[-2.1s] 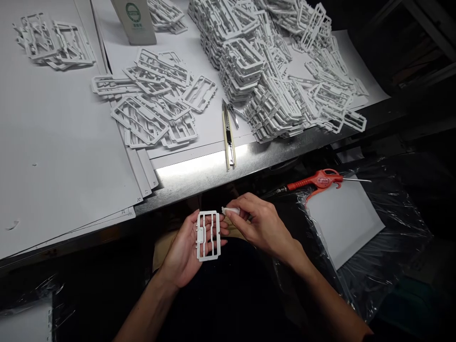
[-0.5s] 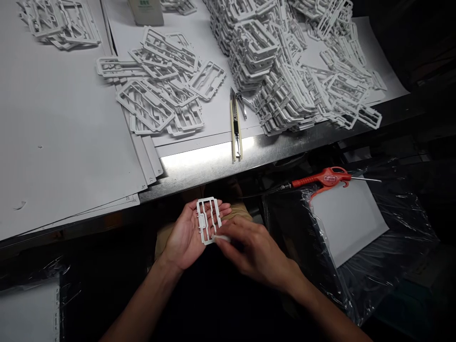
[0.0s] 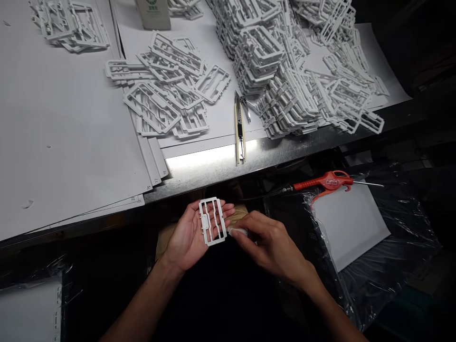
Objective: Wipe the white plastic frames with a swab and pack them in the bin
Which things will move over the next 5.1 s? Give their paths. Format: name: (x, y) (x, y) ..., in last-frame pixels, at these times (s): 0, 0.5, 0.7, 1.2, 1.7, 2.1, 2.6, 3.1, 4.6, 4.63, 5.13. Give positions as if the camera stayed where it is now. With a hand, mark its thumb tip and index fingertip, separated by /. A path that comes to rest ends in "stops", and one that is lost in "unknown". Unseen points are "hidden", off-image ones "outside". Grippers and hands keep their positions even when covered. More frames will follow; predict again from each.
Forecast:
white cotton swab: (237, 232) (218, 154) (219, 169) (223, 208) (226, 248) (245, 201) (240, 199) (231, 238) (231, 227) (235, 224) (238, 240)
white plastic frame: (212, 221) (201, 226) (191, 232) (183, 227) (189, 221) (201, 236) (199, 236) (198, 230) (199, 227) (199, 227) (205, 223)
white plastic frame: hidden hidden hidden (175, 81) (208, 207) (213, 225) (211, 225) (212, 220) (211, 218) (211, 218) (222, 210)
left hand: (205, 200)/(224, 199) (204, 203)/(214, 206) (197, 208)/(210, 209) (195, 207)/(206, 207) (191, 200)/(202, 187) (203, 212)/(218, 208) (201, 212)/(216, 209) (204, 209)/(214, 203) (203, 208)/(212, 201) (202, 208)/(212, 200) (212, 206)/(215, 195)
right hand: (238, 232)/(230, 231) (213, 148)/(213, 143) (195, 109)/(195, 83) (187, 90)/(199, 100) (217, 246)/(212, 239) (247, 201)/(242, 199) (243, 198)/(239, 197) (233, 243)/(224, 238) (232, 234)/(222, 229) (234, 231)/(226, 228) (235, 224)/(233, 235)

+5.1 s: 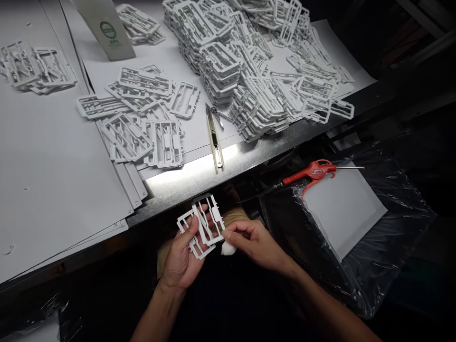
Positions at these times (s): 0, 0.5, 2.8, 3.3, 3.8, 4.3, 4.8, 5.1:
white cotton swab: (228, 248) (231, 239) (304, 208) (284, 185) (201, 196) (206, 213) (229, 262) (243, 237)
white plastic frame: (195, 236) (199, 235) hidden hidden (8, 249) (121, 244) (156, 244) (158, 248)
white plastic frame: (209, 220) (214, 212) (273, 179) hidden hidden hidden hidden hidden
white plastic frame: (168, 143) (168, 143) (168, 143) (168, 143) (168, 143) (183, 171) (198, 224) (199, 229)
left hand: (199, 218)/(202, 206) (222, 225)/(211, 216) unknown
right hand: (223, 232)/(223, 243) (230, 226)/(228, 236) (297, 190)/(288, 200) (282, 175)/(279, 177) (197, 180)/(196, 174) (189, 190)/(197, 200) (218, 242)/(223, 248) (238, 222)/(236, 230)

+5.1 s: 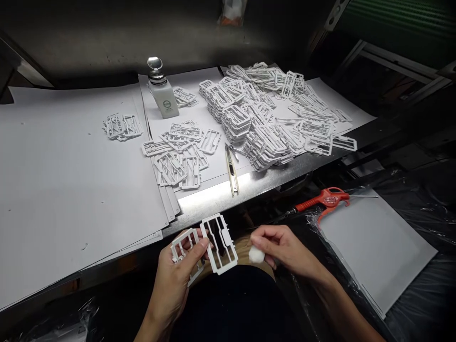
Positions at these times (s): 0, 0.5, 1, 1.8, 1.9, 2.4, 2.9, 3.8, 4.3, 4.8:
white cotton swab: (256, 255) (237, 221) (221, 230) (248, 254) (252, 263) (263, 261) (248, 282) (248, 282) (239, 280) (235, 237)
white plastic frame: (187, 256) (196, 261) (201, 263) (200, 262) (200, 261) (200, 262) (200, 264) (200, 264) (210, 250) (212, 268)
white plastic frame: (219, 244) (226, 253) (228, 259) (227, 253) (226, 251) (227, 251) (229, 251) (228, 251) (224, 259) (218, 267)
left hand: (208, 238)/(209, 232) (219, 246)/(216, 241) (223, 251)/(219, 243) (221, 247)/(216, 241) (221, 247)/(216, 241) (220, 248)/(215, 242) (219, 245)/(217, 242) (216, 245)/(216, 252) (222, 246)/(214, 231) (208, 254)/(223, 247)
right hand: (252, 239)/(250, 249) (236, 224)/(233, 218) (220, 231)/(217, 227) (251, 260)/(242, 252) (251, 269)/(241, 262) (258, 262)/(256, 265) (242, 270)/(245, 279) (241, 269)/(244, 277) (234, 281)/(235, 288) (234, 240)/(230, 232)

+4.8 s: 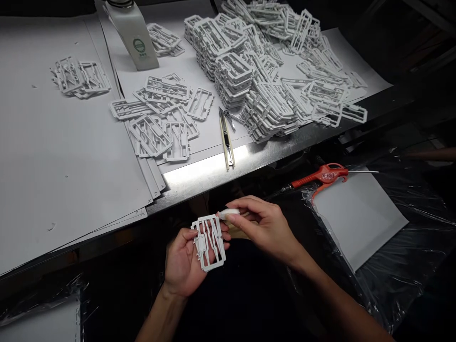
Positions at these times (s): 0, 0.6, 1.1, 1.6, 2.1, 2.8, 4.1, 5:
white cotton swab: (229, 214) (228, 213) (229, 253) (222, 215) (231, 242) (197, 182) (241, 236) (232, 223)
white plastic frame: (204, 243) (204, 242) (201, 237) (205, 239) (202, 233) (191, 239) (187, 242) (195, 253)
white plastic frame: (210, 242) (210, 241) (208, 236) (212, 238) (208, 231) (196, 238) hidden hidden
white plastic frame: (151, 135) (151, 135) (151, 135) (151, 135) (151, 135) (151, 135) (207, 239) (203, 264)
left hand: (200, 230)/(216, 223) (200, 228)/(214, 217) (197, 223)/(216, 213) (200, 227)/(214, 214) (197, 221)/(212, 208) (194, 225)/(202, 213) (191, 225)/(202, 217) (205, 233)/(217, 239)
right hand: (228, 216)/(223, 208) (229, 214)/(224, 211) (230, 257)/(222, 253) (224, 216)/(219, 215) (230, 249)/(222, 246) (190, 168)/(197, 174) (236, 219)/(238, 231) (223, 228)/(220, 234)

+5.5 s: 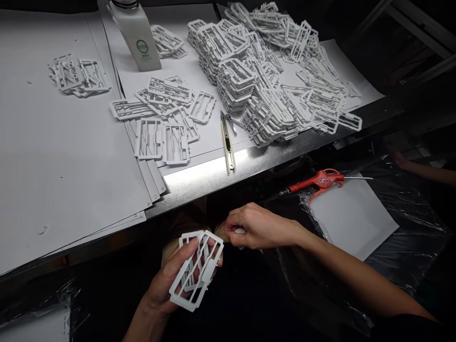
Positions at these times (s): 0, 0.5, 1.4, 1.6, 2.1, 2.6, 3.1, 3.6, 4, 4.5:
white cotton swab: (239, 231) (230, 212) (219, 252) (221, 278) (219, 263) (201, 249) (226, 272) (229, 252) (232, 237) (211, 217)
white plastic frame: (191, 258) (193, 252) (186, 246) (184, 243) (183, 243) (184, 243) (184, 244) (196, 241) hidden hidden
white plastic frame: (197, 271) (200, 262) (201, 247) (200, 244) (203, 240) (205, 237) (208, 237) (212, 229) (201, 239) (204, 244)
left hand: (200, 237)/(214, 244) (200, 233)/(217, 237) (196, 228)/(205, 226) (193, 226)/(204, 224) (193, 224)/(202, 221) (194, 227)/(202, 223) (194, 234)/(199, 215) (204, 224)/(206, 214) (191, 233)/(207, 214) (197, 236)/(207, 227)
right hand: (234, 237)/(236, 243) (227, 216)/(221, 211) (222, 260)/(212, 257) (226, 282)/(216, 277) (223, 270)/(214, 268) (207, 261)/(198, 256) (220, 252)/(225, 267) (221, 251)/(227, 259) (223, 243)/(223, 242) (212, 219)/(205, 216)

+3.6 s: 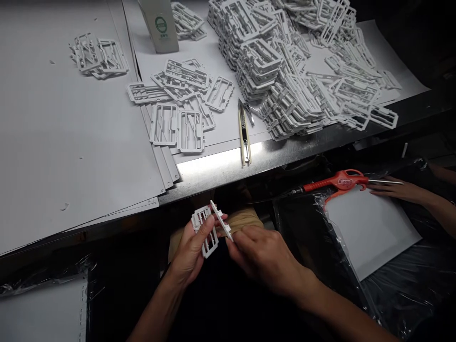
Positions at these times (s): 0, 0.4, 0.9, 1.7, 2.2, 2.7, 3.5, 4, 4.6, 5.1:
white cotton swab: (239, 246) (242, 231) (222, 209) (222, 246) (228, 240) (204, 167) (246, 273) (232, 219) (225, 208) (243, 228)
white plastic frame: (222, 221) (209, 229) (212, 235) (209, 227) (206, 227) (194, 236) (187, 237) (194, 241) (192, 240) (190, 235)
white plastic frame: (190, 131) (190, 131) (190, 131) (190, 131) (190, 131) (190, 131) (213, 237) (221, 242) (218, 241) (216, 234)
left hand: (213, 215)/(216, 206) (200, 223)/(217, 206) (206, 226)/(216, 219) (199, 220)/(217, 205) (197, 220)/(214, 205) (197, 215)/(208, 209) (204, 224)/(203, 214) (216, 228)/(215, 223) (213, 230)/(212, 222) (211, 224)/(208, 216)
right hand: (229, 244)/(235, 253) (233, 236)/(232, 235) (222, 211)/(215, 207) (224, 254)/(215, 247) (234, 248)/(225, 245) (198, 148)/(207, 156) (224, 252)/(237, 254) (228, 222)/(225, 216) (227, 208)/(222, 207) (241, 230)/(237, 230)

